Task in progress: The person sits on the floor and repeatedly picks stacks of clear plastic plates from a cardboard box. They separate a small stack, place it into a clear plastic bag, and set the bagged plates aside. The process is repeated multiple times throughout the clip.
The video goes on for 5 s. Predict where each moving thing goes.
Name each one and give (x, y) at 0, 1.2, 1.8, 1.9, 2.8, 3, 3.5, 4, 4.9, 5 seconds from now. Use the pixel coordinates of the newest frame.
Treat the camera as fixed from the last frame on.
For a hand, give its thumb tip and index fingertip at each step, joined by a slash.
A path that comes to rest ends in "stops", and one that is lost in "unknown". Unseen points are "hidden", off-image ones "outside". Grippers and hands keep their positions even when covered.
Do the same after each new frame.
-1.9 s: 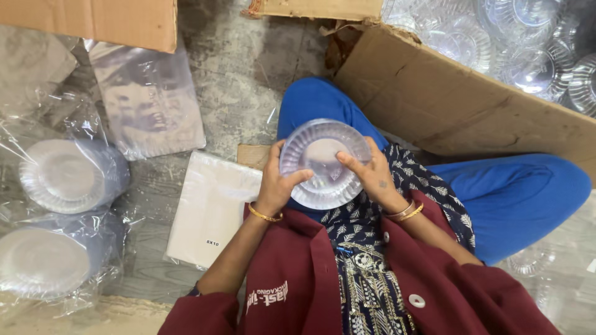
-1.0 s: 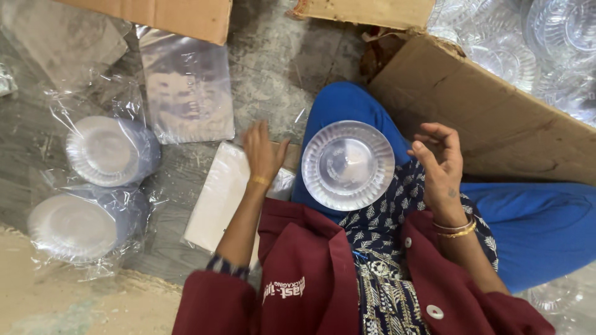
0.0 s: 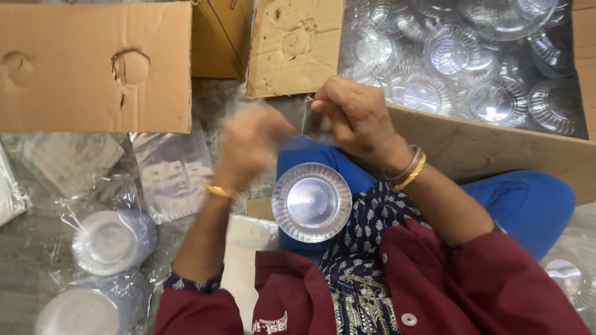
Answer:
stack of clear plastic plates: (311, 202) (311, 202) (311, 202) (311, 202) (311, 202) (311, 202) (311, 202) (318, 206) (284, 193) (288, 194)
clear plastic bag: (298, 140) (336, 210) (328, 204) (350, 197) (395, 149) (424, 144) (416, 108) (363, 101) (352, 141) (345, 147)
left hand: (306, 116)/(300, 122) (318, 184)/(320, 179) (244, 191)/(239, 190) (303, 183)/(271, 177) (350, 109)/(351, 89) (387, 175)/(425, 180) (311, 145)/(288, 95) (303, 210)/(296, 191) (273, 204)/(250, 186) (277, 207)/(252, 186)
right hand: (311, 104)/(322, 106) (357, 168)/(369, 155) (412, 161)/(417, 168) (470, 176)/(464, 174) (451, 101)/(445, 82) (436, 125)/(413, 101) (488, 98)/(469, 84) (342, 138)/(334, 119) (329, 194)/(309, 156) (336, 192)/(310, 155)

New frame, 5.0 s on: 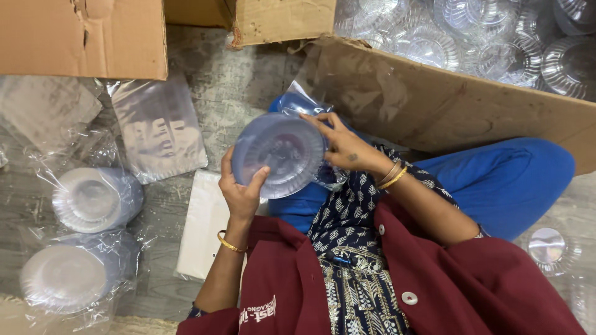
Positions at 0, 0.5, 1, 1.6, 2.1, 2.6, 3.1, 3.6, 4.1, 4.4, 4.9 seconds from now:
stack of clear plastic plates: (277, 155) (302, 160) (301, 163) (281, 161) (297, 157) (294, 150) (290, 148) (295, 155) (294, 158) (292, 158) (285, 141)
clear plastic bag: (340, 107) (343, 113) (340, 110) (352, 112) (367, 117) (339, 109) (341, 108) (329, 110) (312, 108) (308, 109) (320, 116)
left hand: (266, 168)/(240, 145) (284, 185)/(280, 154) (299, 183)/(281, 147) (267, 155)/(265, 110) (283, 159)/(263, 124) (281, 168)/(249, 151) (274, 150)/(278, 97) (276, 147)/(268, 123) (274, 157)/(257, 135) (272, 158)/(255, 140) (264, 154)/(242, 145)
right hand: (327, 155)/(302, 114) (351, 146)/(305, 120) (336, 156)/(301, 121) (282, 164)/(269, 152) (322, 166)/(306, 151) (311, 170)/(300, 163) (311, 168)/(304, 170) (323, 168)/(323, 165) (338, 160)/(348, 144) (334, 148)/(334, 147) (319, 175)/(317, 172)

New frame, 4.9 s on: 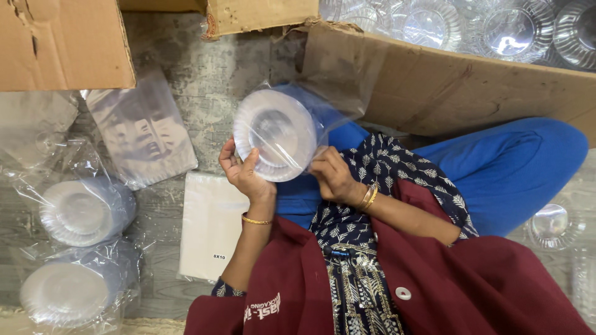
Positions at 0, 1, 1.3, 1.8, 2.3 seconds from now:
stack of clear plastic plates: (277, 134) (325, 118) (327, 147) (310, 122) (296, 111)
clear plastic bag: (312, 104) (339, 113) (334, 124) (293, 109) (288, 100)
left hand: (255, 150)/(231, 142) (275, 158)/(262, 137) (282, 138)/(282, 130) (280, 146)/(281, 146) (269, 145)/(272, 147)
right hand: (316, 168)/(313, 166) (334, 146)/(330, 123) (346, 161)/(332, 132) (367, 133)/(360, 124) (340, 109)/(338, 102)

